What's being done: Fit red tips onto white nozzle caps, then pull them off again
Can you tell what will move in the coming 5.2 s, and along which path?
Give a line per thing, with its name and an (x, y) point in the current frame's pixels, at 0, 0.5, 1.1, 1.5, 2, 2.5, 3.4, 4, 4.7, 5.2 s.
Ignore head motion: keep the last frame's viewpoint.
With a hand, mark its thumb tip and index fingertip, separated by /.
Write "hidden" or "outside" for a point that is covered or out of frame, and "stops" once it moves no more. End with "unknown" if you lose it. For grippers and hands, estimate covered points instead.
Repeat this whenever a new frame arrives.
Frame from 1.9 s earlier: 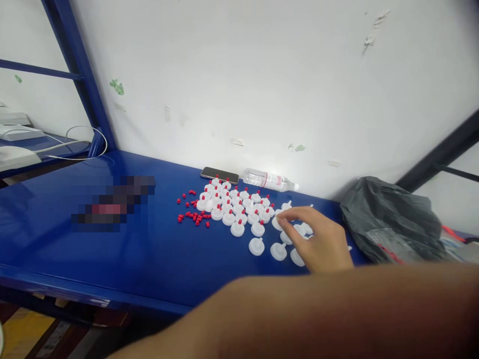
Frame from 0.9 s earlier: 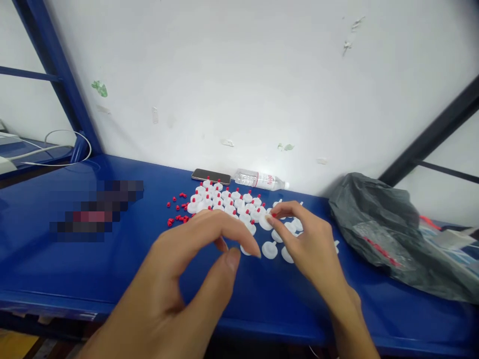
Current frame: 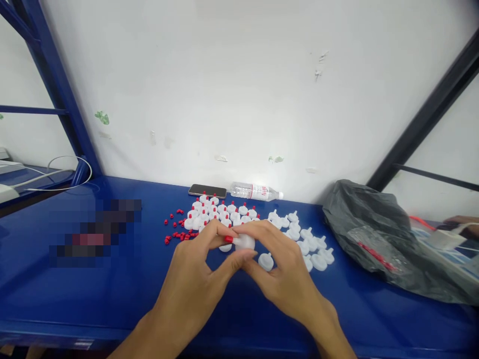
white nozzle cap: (245, 242) (243, 247) (303, 215) (275, 232) hidden hidden hidden hidden hidden hidden
white nozzle cap: (225, 246) (225, 246) (225, 246) (225, 246) (225, 246) (231, 245) (283, 221) (282, 227) hidden hidden
small red tip: (248, 234) (248, 234) (248, 234) (248, 234) (248, 234) (248, 234) (248, 234) (248, 234) (242, 238) (236, 242)
left hand: (244, 245)/(237, 242) (235, 243)/(228, 268) (195, 220)/(187, 239) (199, 246)/(208, 248) (217, 240)/(225, 230) (224, 243)/(229, 245) (204, 223)/(197, 252) (200, 241)/(204, 250) (194, 233)/(198, 231) (232, 243)/(230, 240)
right hand: (238, 255)/(231, 230) (235, 259)/(226, 231) (294, 212)/(297, 209) (275, 226)/(274, 228) (271, 237)/(262, 233) (260, 242)/(256, 223) (277, 229)/(271, 211) (280, 226)/(275, 225) (251, 245)/(239, 236) (246, 255)/(236, 236)

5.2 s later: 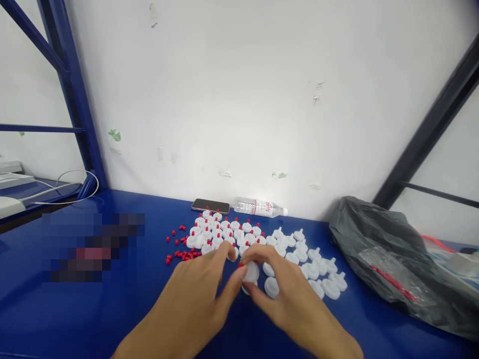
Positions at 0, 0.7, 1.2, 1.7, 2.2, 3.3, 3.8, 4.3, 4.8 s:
white nozzle cap: (251, 272) (235, 276) (236, 270) (244, 268) (296, 234) (222, 274) (234, 284) hidden hidden
white nozzle cap: hidden (256, 248) (256, 248) (256, 248) (256, 248) (256, 248) (257, 254) (238, 264) (237, 265)
small red tip: hidden (258, 241) (258, 241) (258, 241) (258, 241) (258, 241) (254, 249) (248, 259) (225, 264)
left hand: (237, 266)/(235, 262) (220, 260)/(224, 285) (227, 256)/(229, 285) (234, 261)/(230, 284) (185, 219)/(171, 248) (209, 270)/(213, 273) (228, 278)/(231, 286) (242, 269)/(244, 247) (241, 257)/(234, 258)
right hand: (253, 280)/(242, 259) (240, 280)/(225, 259) (238, 280)/(229, 247) (233, 274)/(229, 258) (291, 237)/(287, 228) (258, 262)/(254, 245) (267, 262)/(254, 246) (251, 262)/(246, 254) (234, 276)/(229, 253)

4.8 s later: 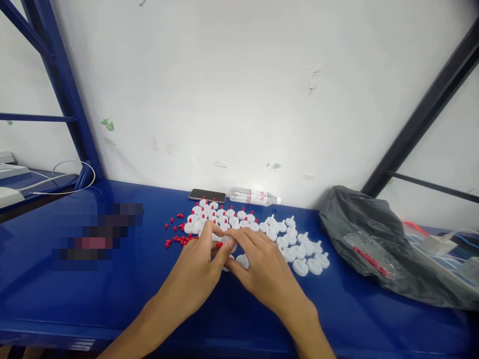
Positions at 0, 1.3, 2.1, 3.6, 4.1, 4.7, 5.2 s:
white nozzle cap: (229, 244) (261, 239) hidden hidden hidden hidden hidden
white nozzle cap: (238, 236) (238, 236) (239, 235) (237, 242) (264, 218) (254, 237) hidden
left hand: (233, 239)/(228, 240) (194, 250)/(195, 259) (219, 240)/(220, 235) (230, 238)/(230, 249) (206, 234)/(204, 244) (197, 245)/(202, 249) (200, 230)/(198, 240)
right hand: (227, 255)/(223, 235) (258, 235)/(258, 237) (245, 232)/(242, 231) (232, 250)/(228, 233) (261, 218)/(259, 216) (252, 235)/(251, 236) (235, 242)/(223, 235)

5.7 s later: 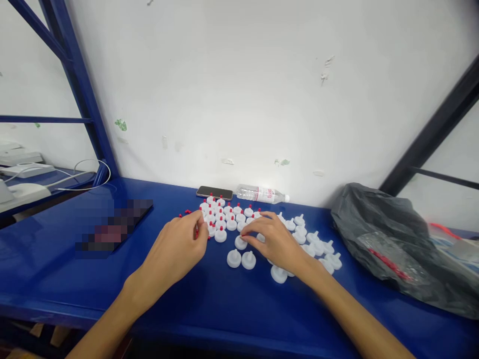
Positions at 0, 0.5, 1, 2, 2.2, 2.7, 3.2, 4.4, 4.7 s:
white nozzle cap: (241, 242) (229, 239) (241, 240) (290, 200) hidden hidden hidden hidden hidden
small red tip: (242, 235) (237, 235) (231, 234) hidden hidden hidden hidden hidden hidden
white nozzle cap: (220, 235) (220, 235) (220, 235) (220, 235) (220, 235) (220, 235) (230, 239) (258, 236) (295, 199)
left hand: (205, 223)/(201, 237) (233, 239)/(242, 235) (241, 235)/(237, 235) (190, 206)/(178, 231) (209, 237)/(211, 245) (211, 234)/(218, 222) (225, 235)/(228, 240) (234, 233)/(228, 264) (216, 231)/(211, 248)
right hand: (243, 237)/(241, 237) (240, 247)/(232, 244) (233, 251)/(231, 220) (281, 203)/(281, 199) (253, 227)/(253, 228) (250, 236)/(247, 235) (251, 233)/(245, 227) (264, 230)/(262, 223) (303, 195)/(306, 185)

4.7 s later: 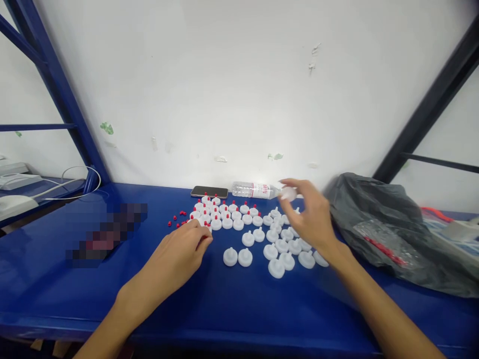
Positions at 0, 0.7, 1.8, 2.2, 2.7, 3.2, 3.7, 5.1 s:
white nozzle cap: (257, 220) (254, 225) (242, 234) (242, 241) (237, 232) (275, 202) (270, 219) hidden
small red tip: (260, 213) (253, 218) (231, 235) hidden hidden hidden hidden hidden
left hand: (210, 231)/(206, 248) (201, 228)/(206, 225) (228, 238)/(226, 240) (230, 244)/(226, 250) (231, 232)/(221, 263) (184, 211)/(171, 234) (200, 239)/(208, 241) (219, 230)/(228, 223)
right hand: (296, 189)/(299, 178) (252, 221)/(250, 221) (233, 257)/(231, 223) (235, 249)/(230, 229) (236, 235)/(227, 229) (274, 203)/(271, 198) (267, 215)/(263, 214) (259, 217)/(255, 210)

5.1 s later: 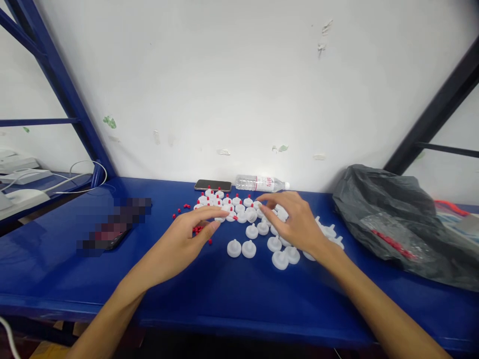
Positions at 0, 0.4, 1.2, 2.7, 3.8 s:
white nozzle cap: (260, 211) (250, 229) (247, 228) hidden hidden
left hand: (221, 222)/(230, 215) (237, 237)/(252, 221) (233, 231)/(231, 245) (186, 221)/(206, 208) (225, 223)/(235, 218)
right hand: (261, 210)/(257, 202) (241, 236)/(240, 218) (241, 232)/(241, 219) (245, 224)/(241, 223) (240, 241)/(237, 209)

